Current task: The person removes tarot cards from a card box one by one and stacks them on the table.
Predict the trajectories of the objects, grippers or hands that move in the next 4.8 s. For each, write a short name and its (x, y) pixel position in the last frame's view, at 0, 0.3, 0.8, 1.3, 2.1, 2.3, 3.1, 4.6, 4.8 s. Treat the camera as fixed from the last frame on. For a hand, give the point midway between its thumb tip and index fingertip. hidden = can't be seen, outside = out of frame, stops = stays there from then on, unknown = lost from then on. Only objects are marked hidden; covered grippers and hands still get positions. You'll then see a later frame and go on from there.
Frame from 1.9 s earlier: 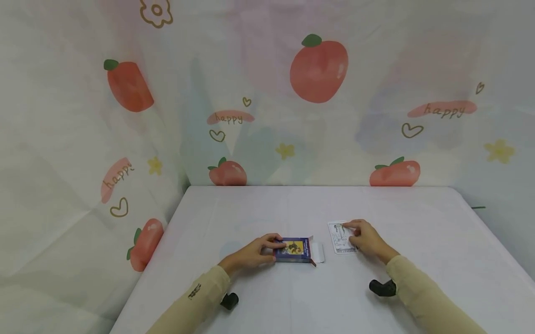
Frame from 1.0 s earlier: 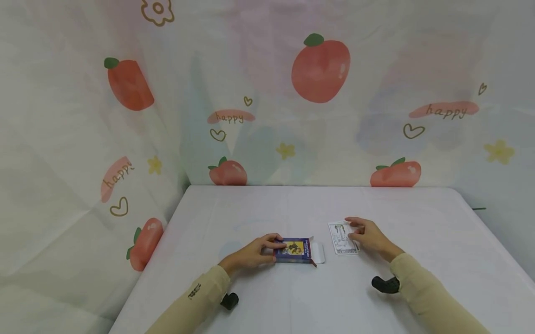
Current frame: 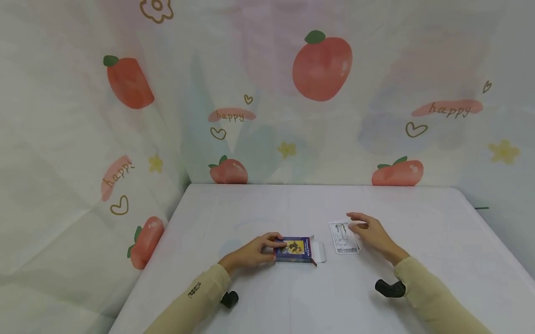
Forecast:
right hand: (355, 220) (347, 223) (336, 234) (327, 244) (320, 247) (319, 247) (317, 247) (322, 250) (323, 249)

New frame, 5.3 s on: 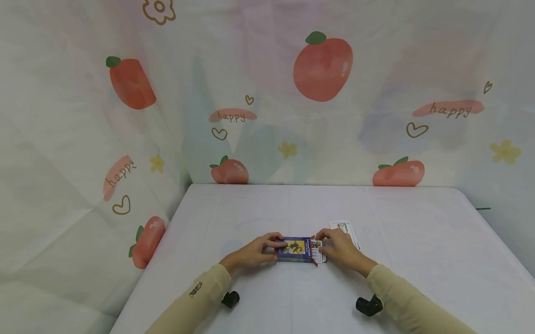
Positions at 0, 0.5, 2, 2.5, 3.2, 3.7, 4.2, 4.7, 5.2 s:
white text card with yellow band: (310, 250) (317, 248) (338, 243) (345, 240) (349, 232) (356, 227) (356, 228) (354, 231) (354, 233)
right hand: (326, 243) (332, 239) (356, 225) (361, 223) (365, 222) (372, 218) (369, 217) (365, 220) (365, 221)

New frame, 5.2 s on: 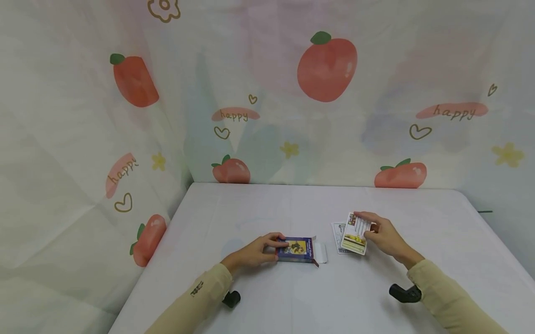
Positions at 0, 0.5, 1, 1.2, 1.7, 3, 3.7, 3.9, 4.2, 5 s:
right hand: (367, 222) (365, 222) (362, 222) (361, 223) (356, 227) (351, 230) (352, 230) (352, 230) (353, 230) (342, 236)

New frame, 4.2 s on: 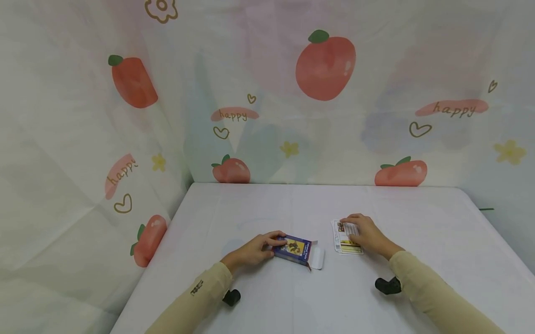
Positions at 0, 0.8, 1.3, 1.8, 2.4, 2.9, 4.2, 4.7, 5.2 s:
right hand: (353, 229) (342, 235) (331, 248) (325, 253) stops

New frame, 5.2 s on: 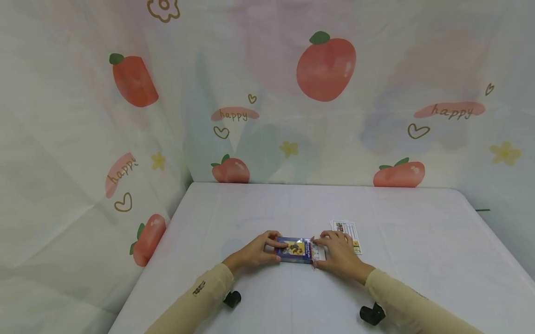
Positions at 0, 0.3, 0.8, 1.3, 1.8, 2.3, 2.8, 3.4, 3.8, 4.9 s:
tarot card with red figure: (310, 250) (311, 250) (312, 250) (314, 250) (319, 250) (326, 250) (332, 250) (338, 252) (344, 249) (353, 246)
right hand: (321, 252) (321, 252) (326, 251) (330, 250) (336, 250) (344, 249) (351, 249) (357, 247) (362, 239) (368, 230)

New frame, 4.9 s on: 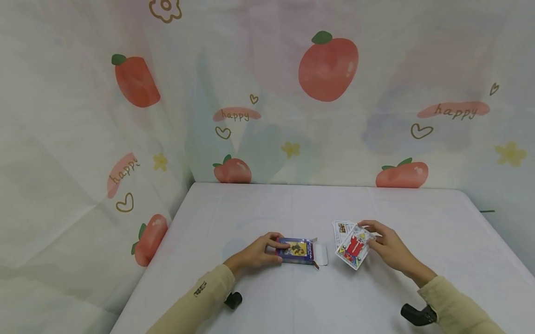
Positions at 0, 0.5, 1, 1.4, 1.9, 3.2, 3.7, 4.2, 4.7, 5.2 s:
tarot card with red figure: (355, 247) (359, 248) (358, 242) (364, 240) (362, 240) (357, 238) stops

